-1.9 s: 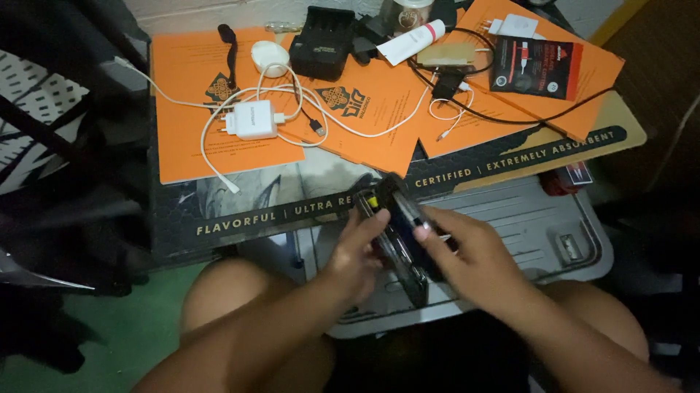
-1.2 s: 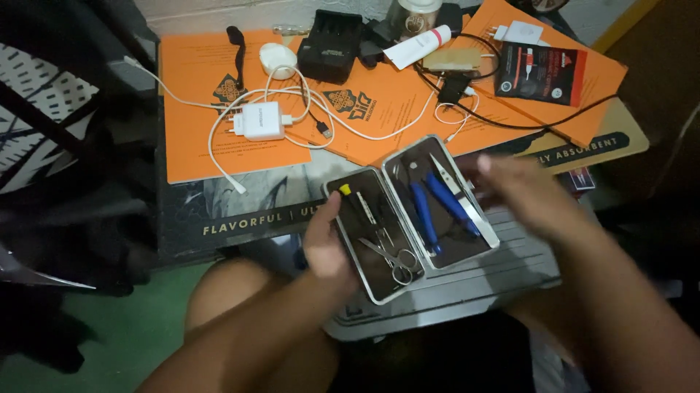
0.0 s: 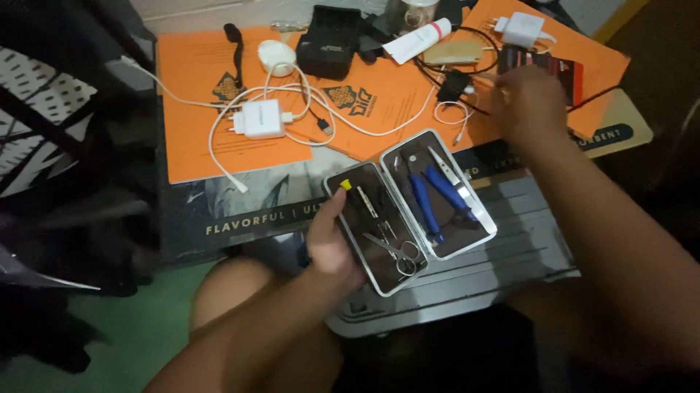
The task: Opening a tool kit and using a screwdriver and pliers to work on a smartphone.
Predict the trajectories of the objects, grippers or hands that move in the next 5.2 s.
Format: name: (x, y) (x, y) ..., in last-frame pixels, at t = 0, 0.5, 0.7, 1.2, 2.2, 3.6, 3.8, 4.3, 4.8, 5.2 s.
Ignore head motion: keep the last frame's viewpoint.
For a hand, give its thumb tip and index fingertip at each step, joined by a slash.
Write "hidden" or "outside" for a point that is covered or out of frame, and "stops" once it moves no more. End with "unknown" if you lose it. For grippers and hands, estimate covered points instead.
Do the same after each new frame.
dark hinged tool kit case: (408, 212) (402, 218) (408, 222) (405, 222) (403, 217) (412, 231) (414, 232) stops
small clear plastic bag: hidden (412, 216) (413, 207) (395, 214) (395, 212) (414, 200) (418, 203) (417, 220) (420, 231) (422, 226)
left hand: (341, 192)/(381, 178) (355, 202)/(386, 187) (364, 209)/(394, 202) (361, 207)/(392, 204) (352, 207)/(393, 196) (364, 213)/(402, 199) (366, 214)/(402, 201) (381, 213)/(406, 208) (377, 214)/(397, 211) (372, 213)/(397, 209)
right hand: (497, 87)/(497, 85) (431, 211)/(422, 205) (439, 213)/(423, 204) (418, 229)/(408, 208) (405, 264)/(396, 251) (430, 228)/(421, 209) (429, 229)/(422, 212) (446, 233)/(437, 228) (449, 232)/(434, 228) (441, 224)/(437, 215)

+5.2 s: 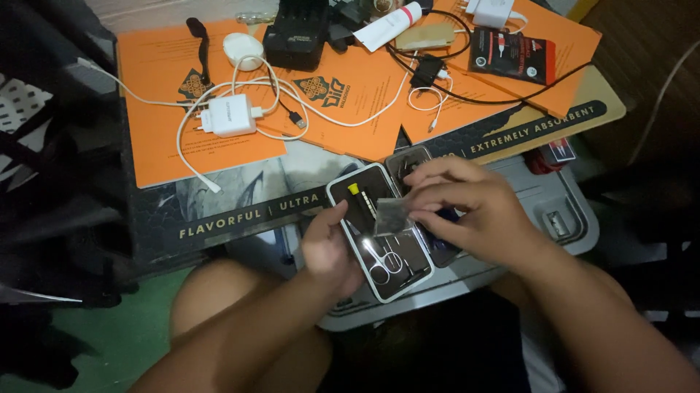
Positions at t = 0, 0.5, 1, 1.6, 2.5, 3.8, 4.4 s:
dark hinged tool kit case: (394, 224) (396, 226) (395, 218) (391, 213) (355, 219) (413, 196) (432, 246)
small clear plastic bag: (392, 215) (389, 234) (376, 223) (376, 223) hidden hidden hidden
left hand: (345, 205)/(370, 200) (351, 203)/(380, 205) (334, 203)/(361, 193) (325, 190)/(346, 180) (365, 202)/(330, 168) (373, 198)/(357, 175) (409, 235)/(399, 230)
right hand: (412, 212)/(407, 203) (409, 228)/(401, 222) (431, 204)/(424, 183) (431, 182)/(420, 164) (370, 268)/(364, 198) (458, 223)/(444, 187) (456, 301)/(454, 225)

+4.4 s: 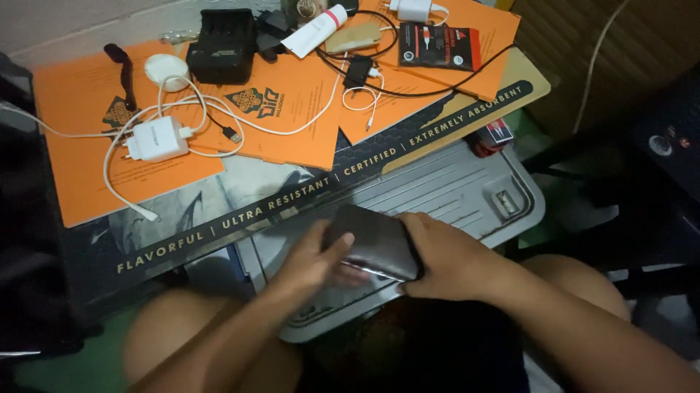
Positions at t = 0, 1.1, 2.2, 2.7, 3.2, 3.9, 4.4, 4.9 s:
dark hinged tool kit case: (374, 242) (450, 164) (455, 155) (452, 154) (453, 154) (465, 167) stops
black and red cotton packet: (439, 48) (439, 48) (439, 48) (439, 48) (439, 48) (435, 46) (440, 33) (352, 195)
left hand: (350, 234)/(347, 231) (363, 268)/(368, 257) (362, 291)/(368, 271) (365, 292)/(369, 274) (355, 296)/(357, 277) (355, 335)/(357, 303) (344, 271)/(353, 271) (292, 204)/(321, 174)
right hand: (404, 293)/(397, 219) (448, 207)/(428, 175) (461, 197)/(436, 157) (447, 188)/(436, 163) (445, 185)/(427, 153) (447, 89)/(445, 68) (441, 71)/(447, 56) (390, 164)/(396, 186)

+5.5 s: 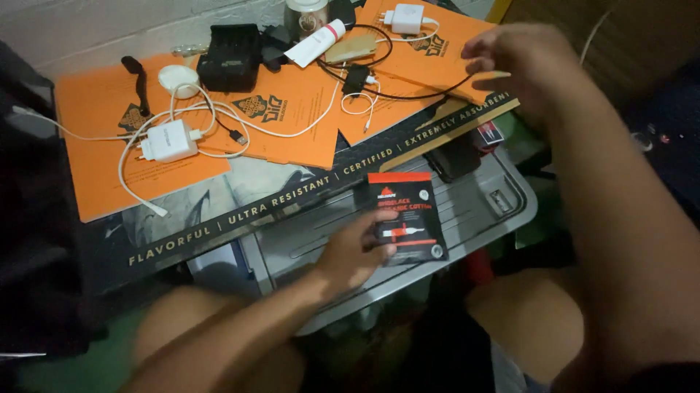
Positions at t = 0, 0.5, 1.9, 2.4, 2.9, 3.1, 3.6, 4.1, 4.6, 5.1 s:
black and red cotton packet: (406, 217) (449, 190) (442, 159) stops
tan rectangular card: (350, 49) (350, 49) (350, 49) (350, 49) (350, 49) (350, 51) (393, 14) (448, 174) (452, 168) (457, 151)
left hand: (394, 252)/(394, 214) (438, 216)/(445, 193) (413, 213)/(428, 197) (313, 209)/(319, 190) (300, 212)/(316, 191) (301, 208)/(315, 191) (293, 207)/(317, 191) (302, 216)/(320, 194) stops
right hand: (488, 40)/(471, 45) (440, 126)/(438, 127) (443, 126)/(441, 127) (442, 106)/(440, 118) (377, 77)/(375, 56) (373, 72)/(370, 65) (430, 31)/(419, 23) (485, 170)/(478, 166) (488, 166)/(478, 159) (473, 160)/(474, 148)

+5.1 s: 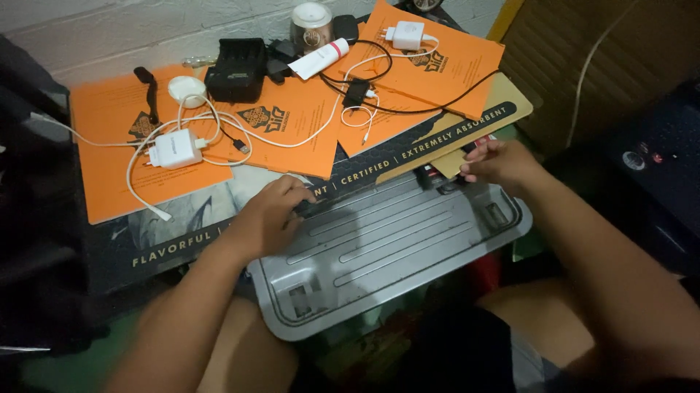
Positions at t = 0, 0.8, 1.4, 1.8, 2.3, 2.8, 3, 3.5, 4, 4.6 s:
left hand: (298, 220)/(310, 204) (297, 219)/(311, 205) (297, 219)/(310, 205) (296, 221)/(309, 208) (298, 219)/(310, 204) (396, 233)/(409, 206) (421, 204)/(419, 170) (429, 213)/(433, 181) (431, 217)/(438, 183) (433, 219)/(438, 184)
right hand: (466, 173)/(468, 161) (461, 166)/(474, 163) (449, 173)/(469, 164) (440, 170)/(467, 164) (442, 161)/(465, 168) (453, 177)/(456, 163) (450, 177)/(453, 167) (449, 175)/(454, 168) (480, 153)/(480, 150) (490, 160)/(483, 144)

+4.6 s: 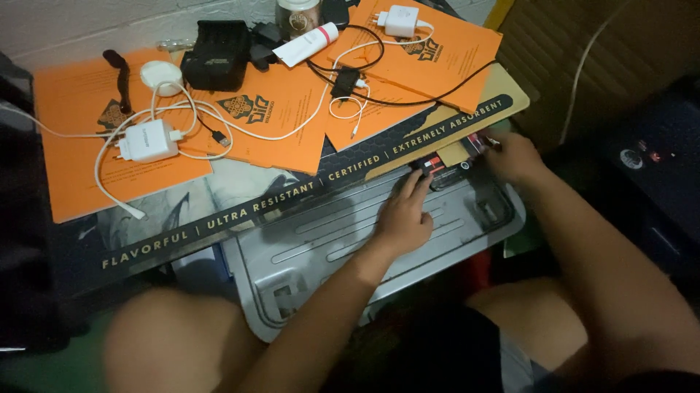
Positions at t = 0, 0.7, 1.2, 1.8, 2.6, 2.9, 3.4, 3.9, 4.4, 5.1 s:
tan rectangular card: (453, 154) (453, 154) (453, 154) (453, 154) (453, 154) hidden hidden hidden (446, 153) (405, 175)
left hand: (424, 217)/(431, 180) (423, 217)/(430, 177) (352, 208)/(364, 196) (262, 177)/(267, 153) (268, 170)/(266, 165) (267, 172)/(264, 170) (260, 168)/(263, 160) (271, 172)/(270, 152) (273, 180)/(273, 158) (272, 181)/(272, 158)
right hand: (485, 155)/(478, 138) (495, 147)/(490, 136) (455, 127)/(455, 110) (404, 116)/(420, 89) (366, 64)/(353, 70) (365, 70)/(368, 83) (373, 4)/(376, 8) (437, 154)/(449, 153) (424, 181)/(454, 166) (445, 177)/(452, 181)

